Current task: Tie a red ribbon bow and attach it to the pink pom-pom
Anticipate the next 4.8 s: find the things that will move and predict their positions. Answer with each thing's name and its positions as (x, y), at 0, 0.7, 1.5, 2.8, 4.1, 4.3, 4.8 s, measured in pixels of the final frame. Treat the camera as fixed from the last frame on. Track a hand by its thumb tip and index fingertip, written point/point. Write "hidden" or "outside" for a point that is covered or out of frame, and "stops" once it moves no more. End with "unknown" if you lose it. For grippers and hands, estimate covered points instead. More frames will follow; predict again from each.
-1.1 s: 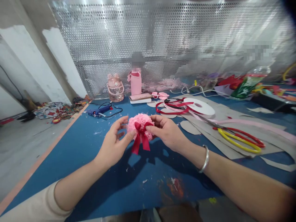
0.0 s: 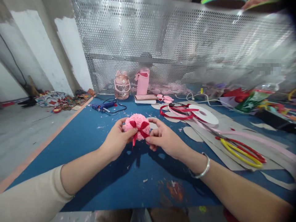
pink pom-pom with red bow: (137, 128) (142, 130) (138, 139) (140, 137) (139, 139) (139, 138) (138, 142)
left hand: (140, 128)/(133, 120) (142, 133)/(136, 121) (128, 139)/(135, 141) (134, 150)/(135, 138) (128, 139)/(133, 132) (126, 140)/(134, 134) (125, 126)/(123, 124)
right hand: (145, 140)/(145, 122) (148, 133)/(147, 125) (147, 141)/(141, 127) (138, 129)/(138, 128) (136, 126)/(135, 128) (140, 136)/(149, 137) (141, 131)/(145, 133)

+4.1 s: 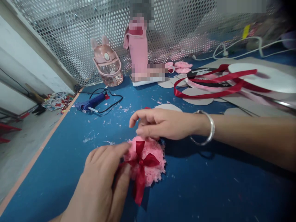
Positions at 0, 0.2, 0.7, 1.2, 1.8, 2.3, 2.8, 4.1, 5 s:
pink pom-pom with red bow: (144, 161) (144, 161) (144, 160) (141, 170) (119, 125) (119, 143) (119, 142) (105, 165) (100, 219)
scissors with yellow and red handles: (287, 106) (287, 106) (287, 106) (287, 106) (287, 106) (287, 106) (287, 106) hidden (174, 146)
left hand: (125, 164)/(132, 149) (122, 168)/(133, 155) (117, 137)/(116, 130) (131, 146)/(131, 139) (123, 137)/(115, 127) (122, 133)/(122, 126) (117, 131)/(126, 134) (99, 149)/(112, 142) unknown
right hand: (135, 135)/(135, 136) (145, 161)/(163, 154) (146, 140)/(154, 139) (137, 143)/(135, 147) (129, 138)/(124, 113) (133, 147)/(120, 116) (132, 131)/(124, 110) unknown

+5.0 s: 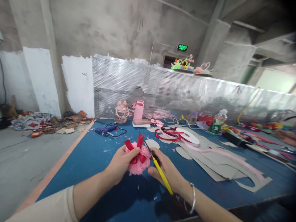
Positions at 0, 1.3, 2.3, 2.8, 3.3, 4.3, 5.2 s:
pink pom-pom with red bow: (139, 158) (139, 161) (140, 175) (140, 158) (135, 144) (140, 154) (141, 160)
scissors with yellow and red handles: (156, 163) (158, 164) (163, 156) (165, 162) (173, 156) (168, 171) (156, 176)
left hand: (143, 147)/(142, 150) (145, 149)/(142, 150) (142, 155)/(140, 149) (130, 136)/(139, 144) (143, 149)/(138, 150) (136, 147)/(133, 149) (141, 152)/(138, 157)
right hand: (146, 170)/(147, 157) (148, 174)/(149, 159) (153, 157)/(150, 152) (147, 163)/(147, 160) (162, 154)/(164, 145) (175, 189)/(173, 189) (163, 191)/(163, 190)

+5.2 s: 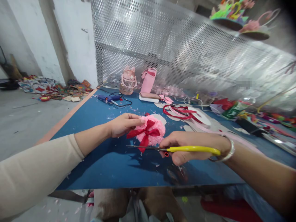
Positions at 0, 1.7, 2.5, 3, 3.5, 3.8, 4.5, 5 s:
pink pom-pom with red bow: (149, 131) (153, 122) (150, 124) (142, 119) (143, 120) (145, 120) (146, 125) (146, 130)
scissors with yellow and red handles: (175, 150) (226, 150) stops
left hand: (150, 123)/(145, 127) (148, 119)/(145, 121) (153, 125)/(149, 121) (151, 120)/(145, 118) (149, 120)/(146, 118) (153, 120)/(150, 117) (154, 123)/(150, 121) (155, 128)/(149, 126)
right hand: (174, 164)/(168, 161) (192, 132)/(187, 123) (153, 127)/(152, 112) (149, 126)/(151, 133) (152, 123)/(153, 121) stops

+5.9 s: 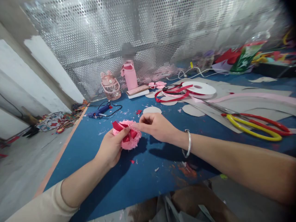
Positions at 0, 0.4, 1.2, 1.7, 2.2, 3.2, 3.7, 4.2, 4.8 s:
pink pom-pom with red bow: (128, 135) (133, 139) (131, 138) (128, 123) (129, 118) (136, 116) (138, 111) (131, 114) (130, 113)
left hand: (134, 126)/(132, 129) (140, 131)/(135, 131) (131, 123)/(134, 127) (131, 128)/(128, 121) (128, 119)/(128, 117) (134, 114)/(135, 114) (137, 121)/(130, 116) (135, 115)/(130, 115) (134, 116)/(129, 114)
right hand: (132, 128)/(141, 130) (136, 123)/(138, 125) (135, 126)/(137, 122) (138, 112)/(138, 113) (131, 126)/(134, 123) (140, 116)/(142, 116) (142, 109)/(145, 113) (135, 120)/(141, 123) (137, 119)/(141, 125)

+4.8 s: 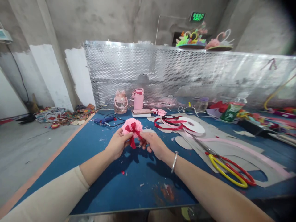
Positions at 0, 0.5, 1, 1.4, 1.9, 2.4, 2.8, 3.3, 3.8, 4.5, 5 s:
pink pom-pom with red bow: (132, 129) (129, 129) (135, 134) (137, 144) (137, 144) (138, 145) (137, 142) (139, 147) (138, 143) (136, 145) (136, 147)
left hand: (136, 132)/(132, 129) (136, 130)/(131, 130) (141, 138)/(136, 133) (126, 132)/(126, 127) (135, 159)/(142, 148) (136, 161)/(141, 150) (133, 139)/(138, 139) (139, 143)/(140, 149) (130, 144)/(139, 141) (129, 132)/(129, 135) (130, 136)/(130, 138)
right hand: (137, 135)/(139, 142) (134, 141)/(135, 148) (139, 132)/(140, 135) (144, 136)/(146, 132) (140, 140)/(141, 142) (143, 141)/(144, 143) (144, 143)/(148, 141) (144, 152)/(143, 158) (145, 137)/(145, 136) (144, 137)/(143, 136) (137, 139)/(139, 141)

